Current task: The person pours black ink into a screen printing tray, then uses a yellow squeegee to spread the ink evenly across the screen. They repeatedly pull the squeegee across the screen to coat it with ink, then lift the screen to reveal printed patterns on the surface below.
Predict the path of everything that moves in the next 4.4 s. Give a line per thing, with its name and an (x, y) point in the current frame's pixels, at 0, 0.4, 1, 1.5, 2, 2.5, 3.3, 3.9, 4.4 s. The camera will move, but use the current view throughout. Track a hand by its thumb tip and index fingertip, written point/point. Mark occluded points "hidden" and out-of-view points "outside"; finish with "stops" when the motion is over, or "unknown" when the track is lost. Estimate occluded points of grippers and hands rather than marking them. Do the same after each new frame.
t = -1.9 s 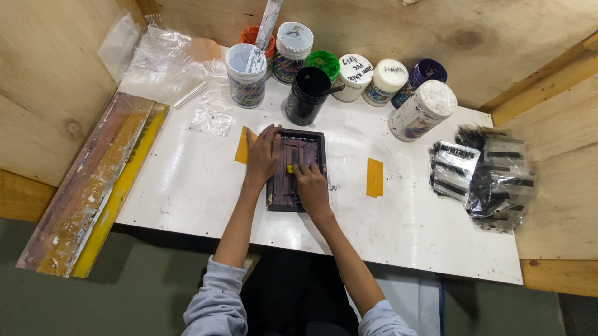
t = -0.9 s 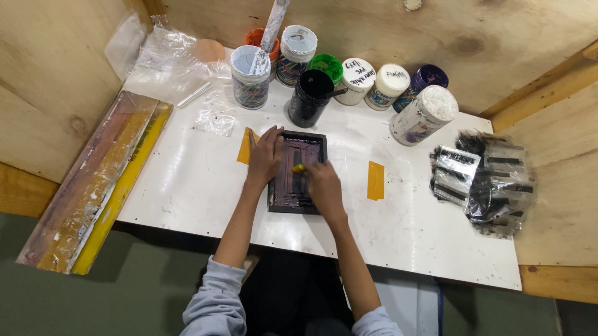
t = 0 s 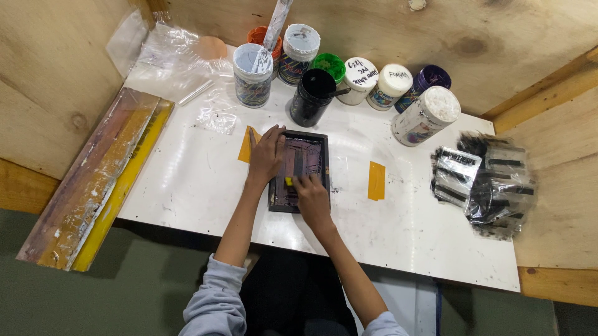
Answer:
black screen printing frame: (299, 173) (299, 173) (304, 175) (295, 172) (266, 164) (327, 174) stops
small yellow squeegee: (292, 181) (293, 190) (345, 140) (341, 143) (339, 145) (374, 141) (329, 151) (321, 155) (321, 184)
left hand: (284, 133)/(287, 128) (284, 135)/(286, 128) (286, 176)/(273, 164) (277, 211)/(268, 205) (252, 212)/(241, 209) (313, 213)/(305, 204) (314, 211)/(297, 186) (313, 212)/(304, 202) (312, 212)/(303, 203)
right hand: (304, 189)/(294, 180) (301, 194)/(293, 189) (348, 143)/(347, 137) (345, 143)/(344, 138) (342, 145)/(342, 139) (377, 144)/(376, 140) (333, 155)/(332, 149) (326, 159)/(320, 155) (329, 188)/(320, 182)

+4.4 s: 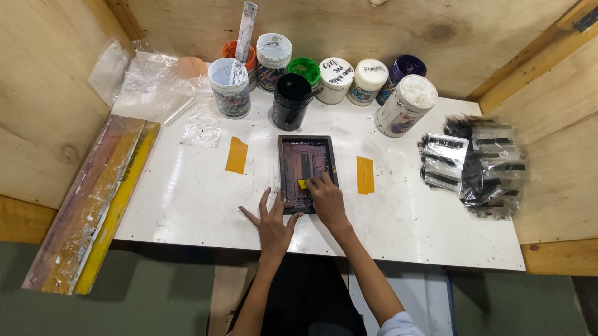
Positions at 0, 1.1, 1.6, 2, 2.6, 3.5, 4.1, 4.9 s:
black screen printing frame: (307, 175) (281, 168) (318, 172) (328, 169) stops
small yellow squeegee: (306, 184) (369, 147) (392, 148) (385, 147) (343, 149) (328, 181) (327, 164) (321, 191)
left hand: (299, 213)/(289, 205) (269, 211)/(258, 210) (313, 210)/(294, 185) (321, 208)/(311, 200) stops
right hand: (313, 187)/(304, 182) (372, 149)/(371, 147) (392, 155)/(393, 147) (387, 150)/(388, 146) (345, 150)/(346, 145) (339, 185)/(329, 181) (334, 167)/(331, 164) (330, 195)/(320, 188)

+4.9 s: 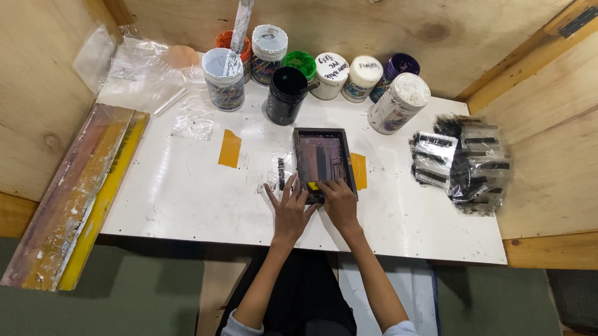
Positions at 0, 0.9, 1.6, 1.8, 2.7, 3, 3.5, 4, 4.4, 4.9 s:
black screen printing frame: (324, 166) (323, 165) (323, 166) (323, 166) (325, 166) (326, 166) (331, 166) (333, 167) (345, 159) (247, 172)
small yellow squeegee: (316, 186) (322, 166) (327, 149) (326, 150) (330, 179) (340, 167) (353, 154) (353, 154) (367, 150) (378, 148)
left hand: (317, 204)/(309, 194) (319, 204)/(309, 195) (318, 204)/(309, 196) (319, 204)/(309, 196) (319, 204)/(309, 195) (319, 204)/(309, 196) (319, 203)/(316, 193) (323, 204)/(322, 197) (342, 199)/(343, 192) (236, 222)/(229, 211)
right hand: (325, 189)/(315, 183) (334, 169)/(325, 164) (335, 151)/(329, 147) (335, 151)/(328, 148) (341, 181)/(331, 177) (346, 169)/(346, 165) (354, 155)/(352, 149) (355, 153)/(352, 149) (367, 151)/(365, 145) (379, 153)/(382, 152)

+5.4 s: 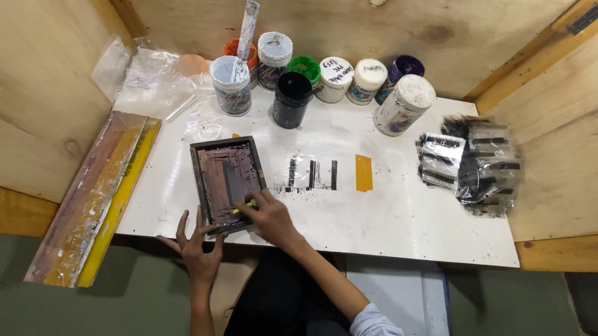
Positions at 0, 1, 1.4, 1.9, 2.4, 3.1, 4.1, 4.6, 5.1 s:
black screen printing frame: (230, 185) (190, 190) stops
small yellow squeegee: (243, 207) (199, 221) stops
clear plastic sheet with black printed stripes: (313, 175) (310, 176) (313, 165) (324, 163) (320, 167) (318, 162) (444, 154) (438, 156) (437, 156)
left hand: (225, 232)/(218, 229) (183, 242)/(174, 228) (245, 210)/(244, 203) (307, 162)/(303, 147) (297, 160)/(300, 155) (291, 153)/(294, 149) (290, 153)/(287, 145) stops
right hand: (252, 213)/(236, 202) (319, 170)/(328, 161) (329, 160)/(331, 152) (339, 154)/(342, 149) (335, 155)/(338, 147) (329, 158)/(330, 154) (450, 173)/(460, 174) (451, 173)/(458, 179) (451, 174)/(454, 177)

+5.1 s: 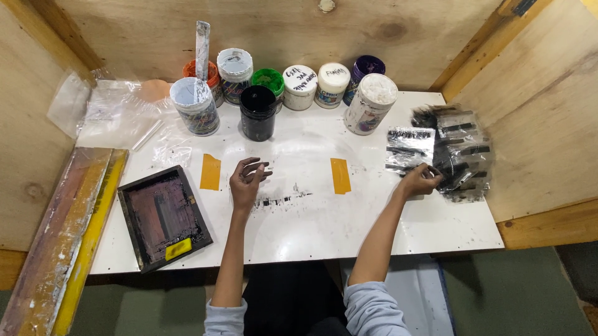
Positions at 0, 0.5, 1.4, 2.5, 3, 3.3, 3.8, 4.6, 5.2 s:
left hand: (264, 166)/(260, 160) (264, 166)/(260, 160) (264, 166)/(260, 160) (258, 175)/(260, 175) (108, 149)/(100, 138) (109, 127)/(102, 117) (108, 127)/(109, 128) (114, 121)/(110, 113) (63, 108)/(40, 96)
right hand: (427, 166)/(430, 168) (419, 162)/(430, 164) (428, 175)/(433, 172) (422, 166)/(424, 164) (418, 161)/(419, 159) (417, 161)/(421, 156) (413, 155)/(412, 152) stops

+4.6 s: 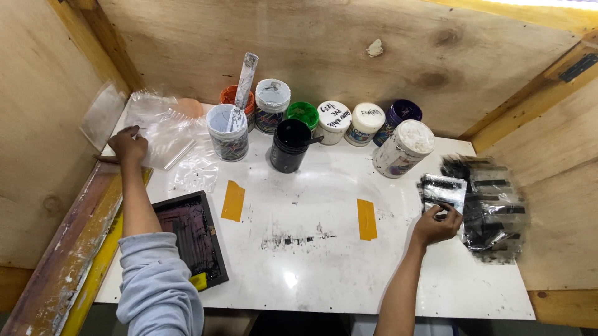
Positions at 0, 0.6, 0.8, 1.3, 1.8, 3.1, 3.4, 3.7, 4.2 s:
clear plastic bag of sheets: (103, 115) (107, 114) (106, 117) (117, 120) (99, 111) stops
blank clear plastic sheet: hidden hidden hidden hidden hidden (146, 139) (141, 136) (147, 148) (155, 150)
left hand: (139, 134)/(137, 126) (97, 123)/(78, 111) (95, 122)/(56, 102) (104, 106)/(98, 111) (74, 125)/(82, 106) (133, 142)/(135, 138) (129, 137)/(125, 133) (128, 141)/(123, 139) (164, 154)/(149, 145)

